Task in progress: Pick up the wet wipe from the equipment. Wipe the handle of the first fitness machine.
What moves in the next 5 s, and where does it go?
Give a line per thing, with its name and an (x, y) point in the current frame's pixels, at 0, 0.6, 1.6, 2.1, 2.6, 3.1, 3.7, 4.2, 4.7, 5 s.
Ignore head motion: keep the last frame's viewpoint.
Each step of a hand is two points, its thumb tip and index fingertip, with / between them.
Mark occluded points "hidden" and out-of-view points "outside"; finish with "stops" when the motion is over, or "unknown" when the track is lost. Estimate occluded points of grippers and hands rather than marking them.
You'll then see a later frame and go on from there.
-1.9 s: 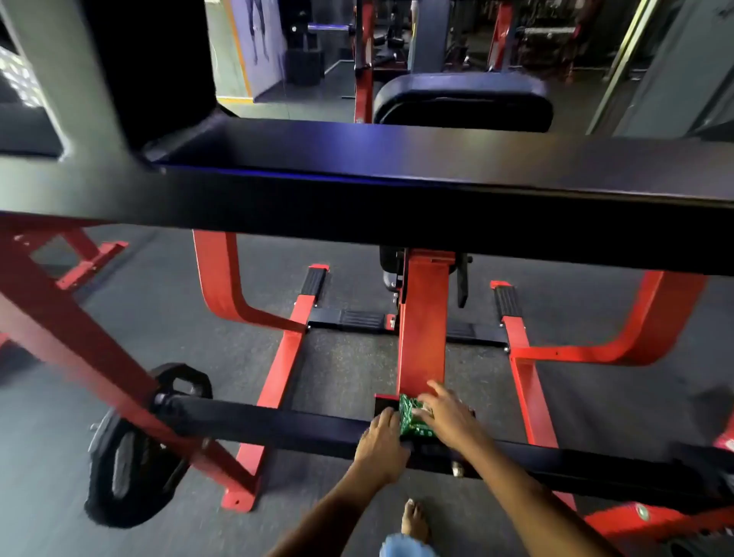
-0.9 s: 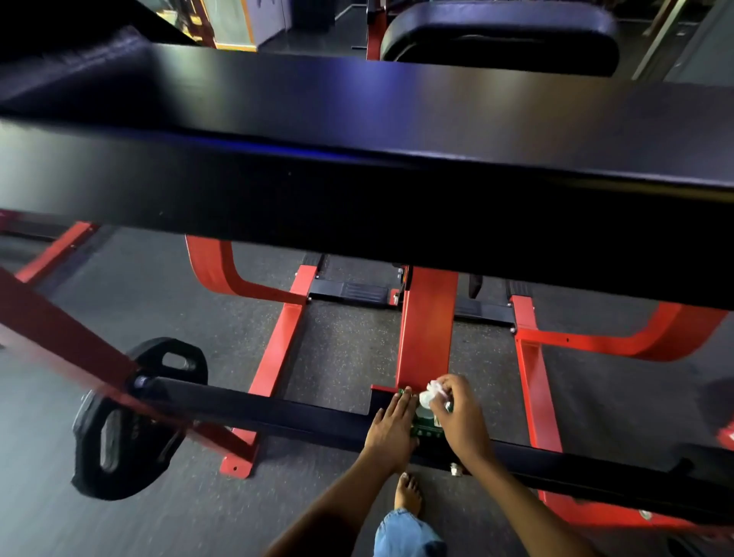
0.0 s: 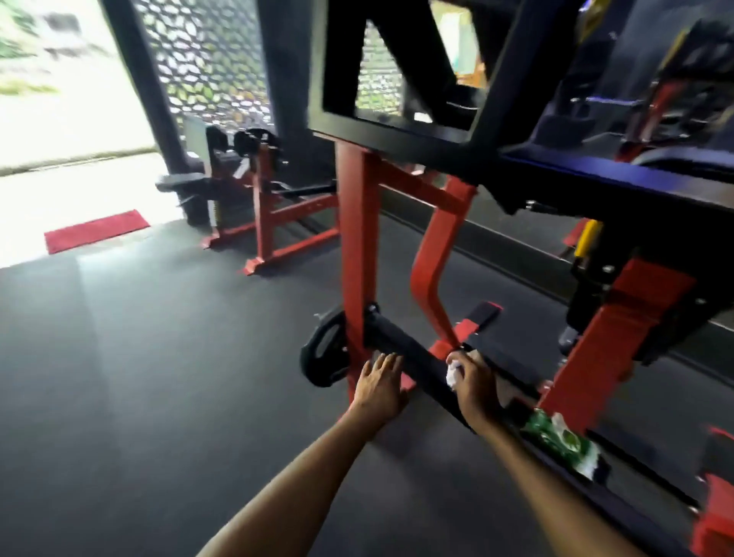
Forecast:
white wet wipe: (454, 373) (252, 337) (225, 215) (271, 175) (318, 154) (351, 135) (375, 123) (371, 120) (348, 118) (334, 124)
left hand: (396, 387)/(391, 358) (201, 351)/(198, 340) (197, 218)/(198, 215) (251, 178)/(250, 180) (303, 152)/(303, 154) (336, 134)/(336, 135) (361, 125)/(361, 127) (362, 122)/(358, 123) (344, 121)/(340, 123) (333, 127)/(328, 129)
right hand: (451, 376)/(442, 371) (250, 343)/(244, 340) (226, 215)/(227, 215) (272, 177)/(272, 176) (319, 154)/(319, 153) (352, 135)/(352, 135) (376, 122)/(376, 123) (372, 119)/(371, 120) (349, 117)/(349, 118) (333, 122)/(333, 124)

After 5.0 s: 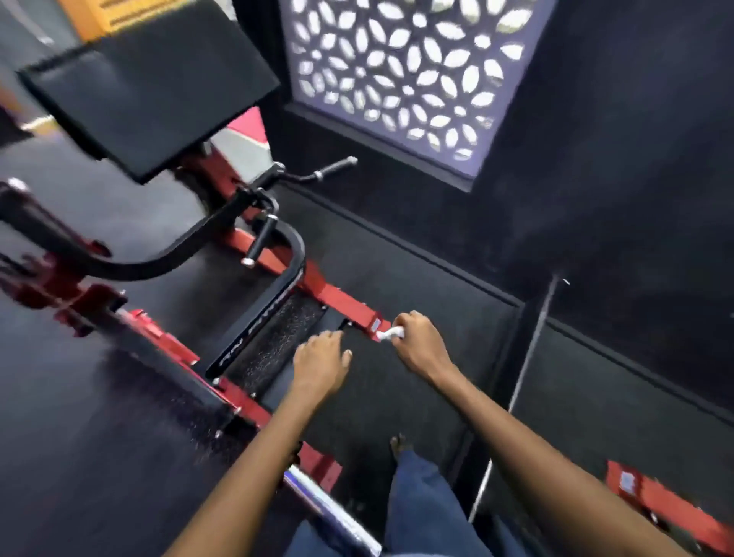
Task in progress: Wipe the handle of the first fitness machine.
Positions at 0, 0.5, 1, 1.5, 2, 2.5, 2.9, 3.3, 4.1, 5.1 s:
white wet wipe: (391, 333) (344, 283) (310, 232) (268, 216) (247, 251) (243, 265) (262, 227) (272, 205) (260, 261) (261, 226)
left hand: (345, 346)/(337, 330) (300, 301)/(286, 295) (271, 266)/(257, 259) (230, 228)/(215, 217) (226, 218)/(221, 209) (226, 218)/(220, 205) stops
right hand: (389, 330)/(393, 330) (350, 280)/(350, 279) (311, 231)/(313, 228) (270, 213)/(264, 212) (249, 251)/(242, 253) (247, 260)/(240, 264) (266, 233)/(257, 235) (279, 208)/(271, 203) (262, 262)/(253, 254) (264, 228)/(265, 224)

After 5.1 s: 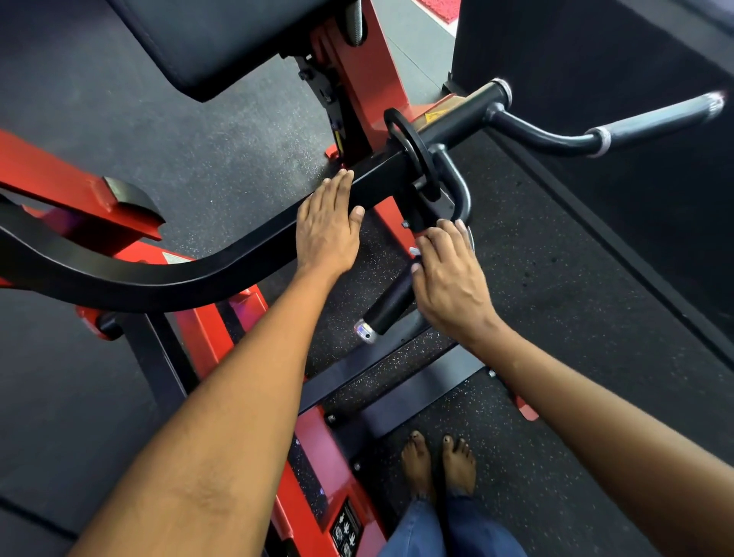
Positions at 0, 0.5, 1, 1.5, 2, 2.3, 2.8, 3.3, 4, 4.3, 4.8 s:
white wet wipe: (417, 251) (365, 339) (424, 250) (437, 245) (438, 235) (362, 328) (640, 160) (709, 93) (598, 134) (715, 106) (705, 126)
left hand: (355, 204)/(343, 169) (355, 206)/(342, 170) (356, 206)/(341, 169) (356, 207)/(341, 171) (355, 206)/(342, 170) (356, 202)/(342, 171) (521, 96)/(497, 78) (511, 112)/(481, 82) (516, 109)/(485, 81) (509, 113)/(484, 79) (508, 113)/(483, 79)
right hand: (423, 260)/(427, 245) (388, 336)/(369, 329) (448, 258)/(421, 235) (440, 266)/(432, 266) (405, 261)/(405, 251) (381, 317)/(374, 318) (651, 147)/(629, 172) (710, 90)/(696, 92) (603, 129)/(592, 135) (724, 114)/(711, 102) (713, 126)/(709, 116)

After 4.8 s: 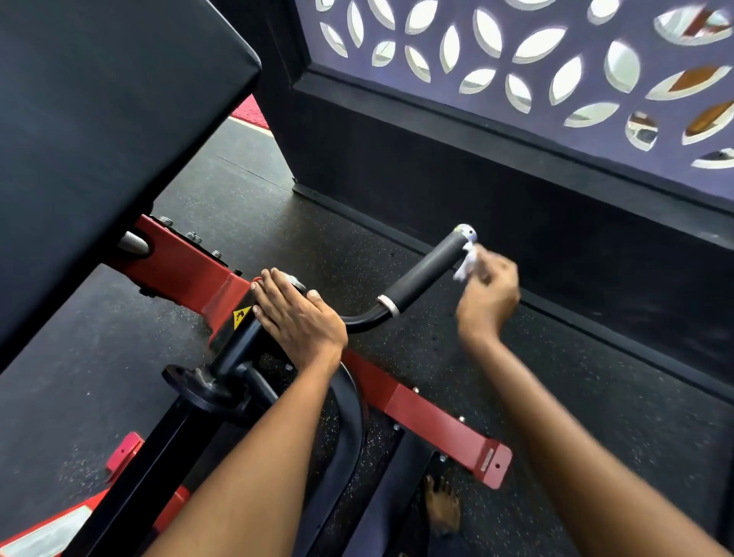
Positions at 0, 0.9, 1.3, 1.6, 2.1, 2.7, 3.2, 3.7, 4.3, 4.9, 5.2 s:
white wet wipe: (467, 263) (371, 296) (474, 233) (367, 298) (431, 343) (469, 239) (459, 220) (374, 306) (421, 440) (349, 428) (345, 444)
left hand: (306, 294)/(268, 272) (305, 293)/(269, 272) (306, 294)/(268, 271) (306, 295)/(269, 272) (306, 294)/(269, 272) (304, 294)/(268, 271) (305, 294)/(268, 271) (305, 290)/(266, 270) (384, 501)/(356, 462) outside outside
right hand: (472, 263)/(466, 253) (380, 325)/(377, 297) (473, 243)/(458, 244) (374, 292)/(376, 293) (426, 341)/(416, 327) (451, 253)/(438, 243) (465, 223)/(453, 225) (384, 326)/(376, 307) (423, 455)/(405, 456) (354, 435)/(349, 428) (349, 447)/(349, 448)

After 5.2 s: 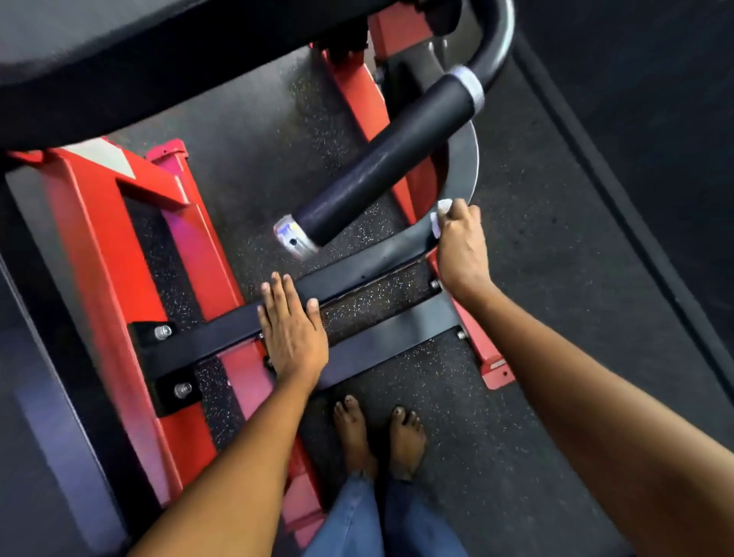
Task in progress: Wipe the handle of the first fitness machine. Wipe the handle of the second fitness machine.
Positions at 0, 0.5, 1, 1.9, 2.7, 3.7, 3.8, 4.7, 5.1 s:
white wet wipe: (442, 215) (444, 219) (349, 262) (404, 259) hidden hidden hidden hidden hidden
left hand: (308, 299)/(281, 277) (306, 310)/(275, 278) (301, 338)/(273, 277) (312, 329)/(277, 281) unknown
right hand: (445, 219)/(440, 224) (439, 231)/(434, 214) (357, 280)/(326, 258) (392, 274)/(380, 252) unknown

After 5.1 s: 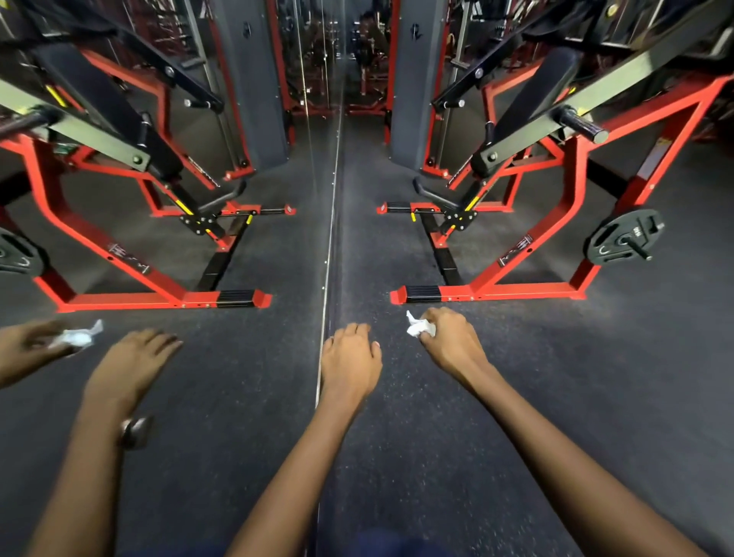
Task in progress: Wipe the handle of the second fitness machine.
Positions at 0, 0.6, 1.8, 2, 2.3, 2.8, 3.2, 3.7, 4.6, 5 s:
white wet wipe: (419, 326) (424, 235) (419, 135) (413, 124) (410, 106) (419, 96) (435, 95) (460, 98) (446, 93) (447, 94)
left hand: (373, 333)/(366, 320) (387, 233)/(380, 225) (405, 124)/(405, 123) (401, 118)/(402, 117) (401, 105)/(402, 105) (412, 97)/(414, 96) (427, 92)/(432, 89) (448, 95)/(454, 86) stops
right hand: (422, 324)/(423, 319) (427, 233)/(429, 228) (419, 132)/(420, 132) (414, 122)/(414, 122) (411, 105)/(411, 106) (420, 98)/(417, 94) (436, 95)/(435, 96) (456, 100)/(459, 99) (446, 93)/(443, 95) (447, 93)/(443, 96)

